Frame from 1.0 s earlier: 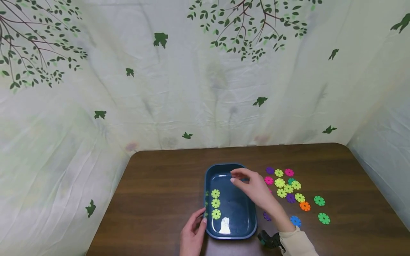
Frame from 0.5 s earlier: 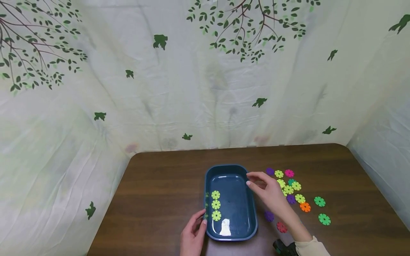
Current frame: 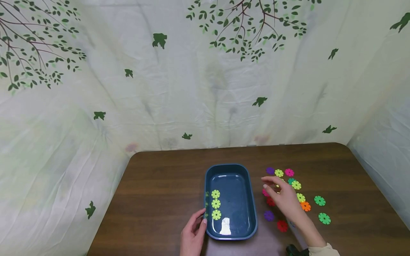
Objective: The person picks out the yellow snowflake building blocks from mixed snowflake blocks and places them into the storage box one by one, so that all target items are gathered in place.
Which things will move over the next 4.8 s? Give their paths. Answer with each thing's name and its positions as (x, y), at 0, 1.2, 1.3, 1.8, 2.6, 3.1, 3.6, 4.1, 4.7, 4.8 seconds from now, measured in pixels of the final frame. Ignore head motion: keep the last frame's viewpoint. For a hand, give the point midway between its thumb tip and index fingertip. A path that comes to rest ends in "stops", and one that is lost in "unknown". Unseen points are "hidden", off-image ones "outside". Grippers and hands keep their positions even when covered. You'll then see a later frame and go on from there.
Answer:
yellow snowflake block: (281, 183) (281, 183) (281, 183) (281, 182) (281, 184) (278, 185) (273, 181) (261, 178) (250, 176) (249, 175)
right hand: (256, 182) (273, 182) (273, 182) (272, 182) (275, 184) (273, 184) (268, 180) (257, 177) (246, 174) (244, 174)

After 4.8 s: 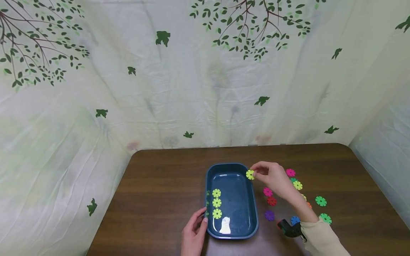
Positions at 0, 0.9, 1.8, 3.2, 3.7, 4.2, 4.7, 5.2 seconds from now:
yellow snowflake block: (250, 174) (232, 177) (220, 180) (217, 186) stops
right hand: (246, 173) (228, 174) (216, 177) (213, 182) (214, 179) (216, 174) (229, 170) (246, 174)

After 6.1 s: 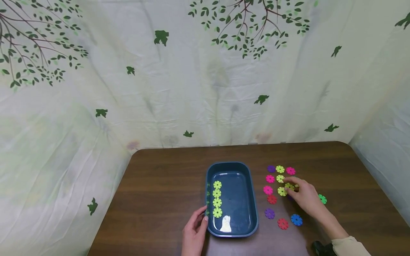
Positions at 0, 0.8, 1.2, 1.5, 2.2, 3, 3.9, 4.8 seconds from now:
yellow snowflake block: (289, 187) (290, 187) (288, 188) (288, 188) (280, 186) (265, 182) (243, 176) (225, 173)
right hand: (278, 185) (283, 187) (281, 187) (280, 188) (275, 185) (261, 180) (238, 173) (221, 171)

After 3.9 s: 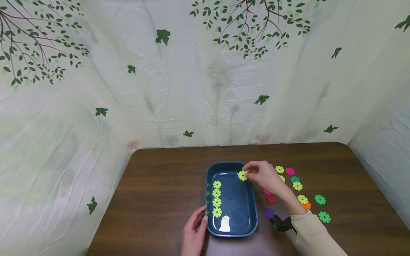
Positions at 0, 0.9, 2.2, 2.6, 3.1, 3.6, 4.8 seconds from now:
yellow snowflake block: (243, 176) (225, 173) (220, 177) stops
right hand: (238, 173) (221, 171) (217, 174) (217, 173) (217, 170) (227, 168) (266, 187)

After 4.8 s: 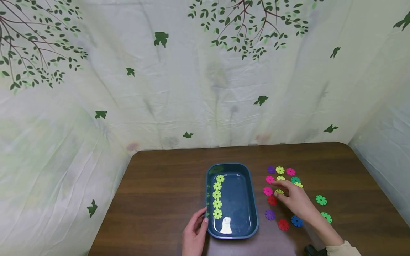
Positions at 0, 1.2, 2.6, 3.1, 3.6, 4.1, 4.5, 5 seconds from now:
yellow snowflake block: (279, 193) (279, 193) (260, 184) (251, 185) (240, 186) (231, 188) (226, 193) (225, 201)
right hand: (267, 188) (271, 192) (254, 183) (245, 184) (234, 184) (224, 186) (219, 190) (218, 198)

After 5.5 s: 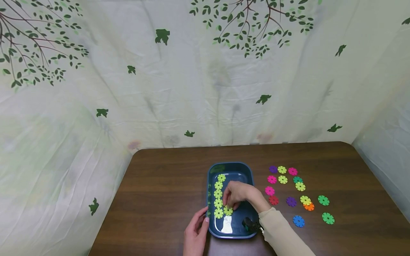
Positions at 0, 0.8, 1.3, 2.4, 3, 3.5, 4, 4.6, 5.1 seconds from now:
yellow snowflake block: (283, 179) (283, 179) (283, 179) (283, 179) (283, 179) (283, 180) (284, 181) (279, 182) (274, 182)
right hand: (220, 206) (218, 196) (220, 184) (262, 178) (273, 177) (274, 180) (274, 181) (272, 179) (267, 180)

